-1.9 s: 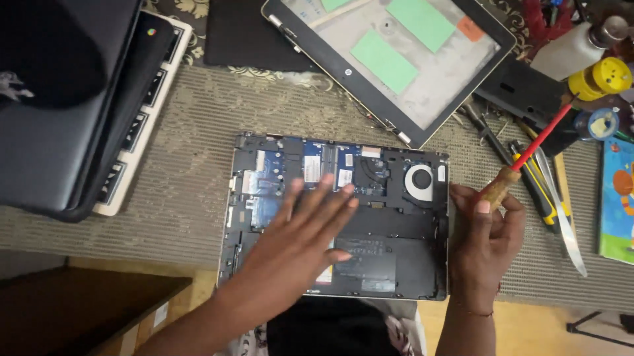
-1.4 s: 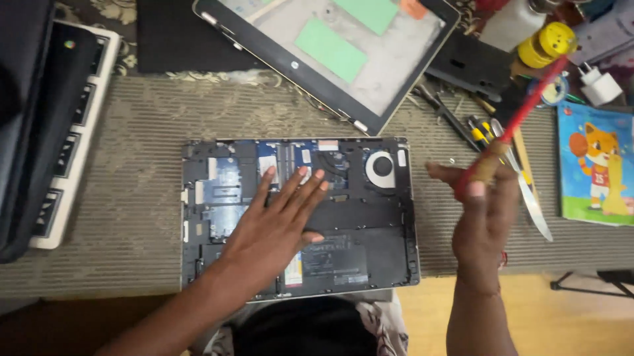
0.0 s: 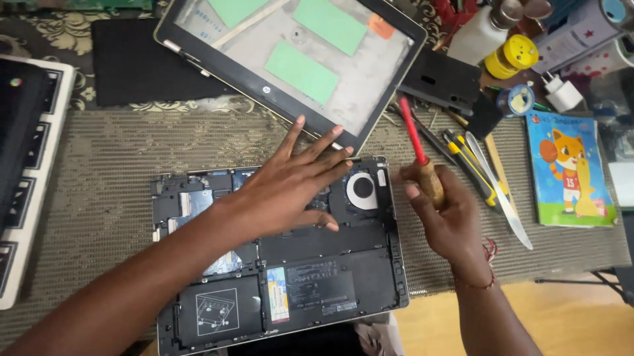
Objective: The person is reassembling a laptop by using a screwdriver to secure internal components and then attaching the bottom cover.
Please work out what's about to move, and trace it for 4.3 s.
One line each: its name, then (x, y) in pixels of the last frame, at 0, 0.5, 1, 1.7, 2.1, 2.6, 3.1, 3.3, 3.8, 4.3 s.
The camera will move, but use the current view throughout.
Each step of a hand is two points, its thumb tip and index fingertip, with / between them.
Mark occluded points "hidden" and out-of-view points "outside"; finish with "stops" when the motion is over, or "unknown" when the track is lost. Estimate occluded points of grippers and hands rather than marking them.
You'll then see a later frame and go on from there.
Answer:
red screwdriver with amber handle: (423, 161) (393, 151) (450, 157) (401, 163) (384, 167) (389, 166) stops
left hand: (339, 232)/(349, 166) (322, 223)/(340, 163) (318, 230)/(340, 170) (319, 227)/(339, 166) stops
right hand: (399, 184)/(399, 168) (386, 183)/(383, 154) (468, 194)/(492, 157) (421, 161)/(442, 126) (402, 168)/(406, 127) (406, 169)/(411, 124) (407, 167)/(417, 126) (405, 163)/(417, 125) (404, 161)/(415, 123) (399, 160)/(419, 126)

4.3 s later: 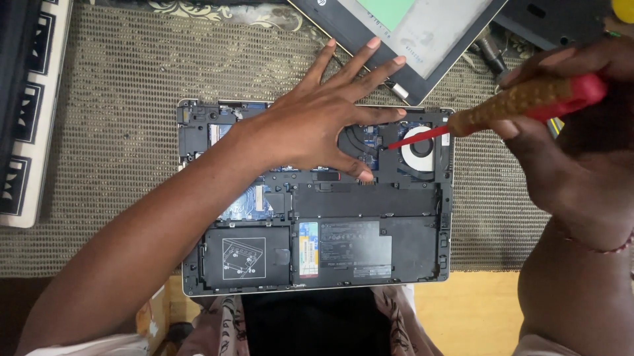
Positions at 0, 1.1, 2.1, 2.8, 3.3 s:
red screwdriver with amber handle: (489, 115) (465, 138) (464, 130) (464, 136) (505, 116)
left hand: (368, 183)/(404, 114) (369, 183)/(408, 116) (370, 184)/(409, 116) (370, 181)/(411, 117) (375, 237)/(400, 185)
right hand: (505, 114)/(559, 65) (479, 143)/(457, 118) (456, 129)/(495, 101) (463, 134)/(483, 139) (496, 108)/(500, 95)

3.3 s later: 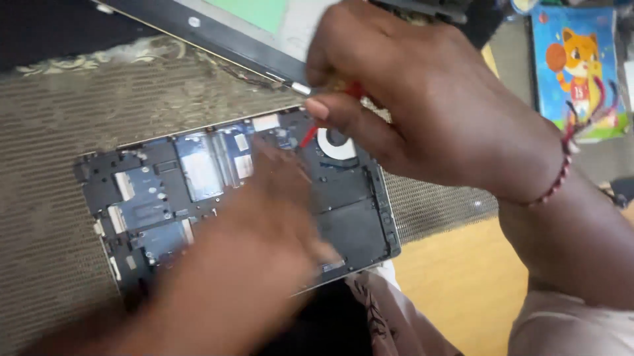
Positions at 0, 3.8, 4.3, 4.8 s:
red screwdriver with amber handle: (331, 103) (312, 141) (311, 133) (357, 170)
right hand: (311, 99)/(326, 84) (299, 132)/(336, 110) (309, 128)/(332, 124) (399, 162)/(388, 144)

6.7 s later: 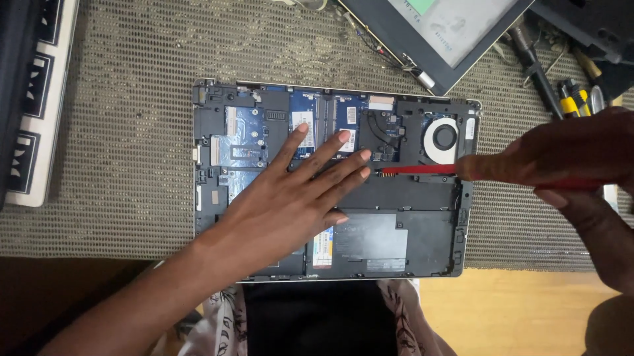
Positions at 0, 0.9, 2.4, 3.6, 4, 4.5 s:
red screwdriver with amber handle: (485, 168) (485, 171) (483, 171) (428, 197) (441, 192) (447, 189)
left hand: (339, 222)/(366, 170) (340, 222)/(368, 171) (341, 221)/(368, 169) (286, 224)/(293, 163) (288, 221)/(294, 166) (288, 217)/(294, 166)
right hand: (533, 192)/(470, 169) (537, 184)/(481, 175) (530, 180)/(475, 168) (434, 225)/(436, 190) (450, 216)/(446, 175) (449, 198)/(464, 180)

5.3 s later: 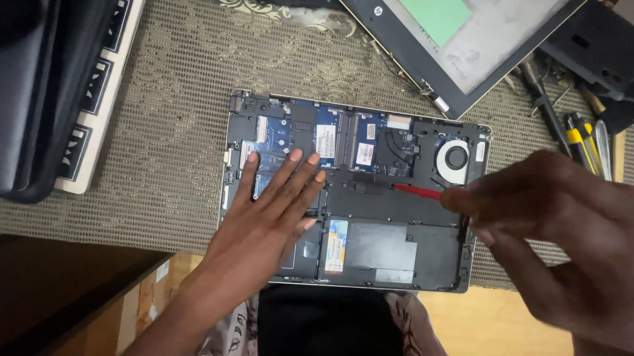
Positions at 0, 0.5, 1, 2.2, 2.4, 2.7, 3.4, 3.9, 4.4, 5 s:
red screwdriver with amber handle: (456, 200) (466, 193) (506, 174) (406, 163) (411, 165) (417, 163) (409, 162) (358, 174) stops
left hand: (311, 223)/(324, 174) (311, 222)/(325, 173) (309, 223)/(323, 175) (303, 223)/(318, 174) (303, 224)/(318, 174) (305, 223)/(318, 172) (305, 223)/(319, 172) (309, 222)/(319, 172) (219, 134)/(215, 78) (213, 124)/(221, 76)
right hand: (475, 219)/(484, 217) (480, 212)/(485, 175) (562, 175)/(489, 185) (433, 169)/(423, 145) (437, 163)/(400, 158) (449, 165)/(459, 139) (424, 169)/(436, 144) (366, 182)/(371, 136) (356, 183)/(365, 140) (357, 181)/(371, 162)

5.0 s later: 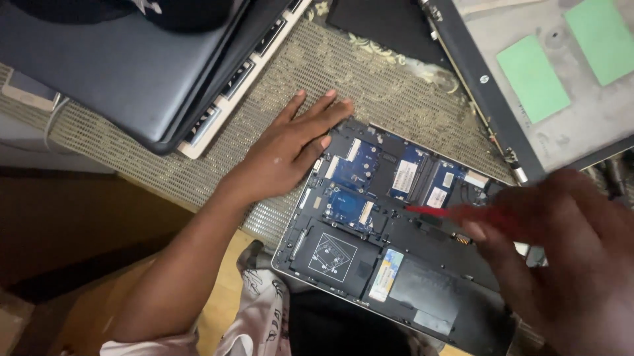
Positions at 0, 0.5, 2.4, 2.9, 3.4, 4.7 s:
red screwdriver with amber handle: (466, 216) (474, 228) (480, 222) (473, 215) (473, 216) (568, 293)
left hand: (330, 138)/(351, 103) (329, 141)/(340, 94) (334, 142)/(347, 111) (303, 183)/(305, 135) (246, 171)/(249, 149) (317, 295)/(315, 218)
right hand: (469, 222)/(485, 210) (498, 248)/(472, 214) (517, 226)/(479, 210) (473, 212)/(489, 230) (488, 226)/(464, 222) (584, 339)/(600, 330)

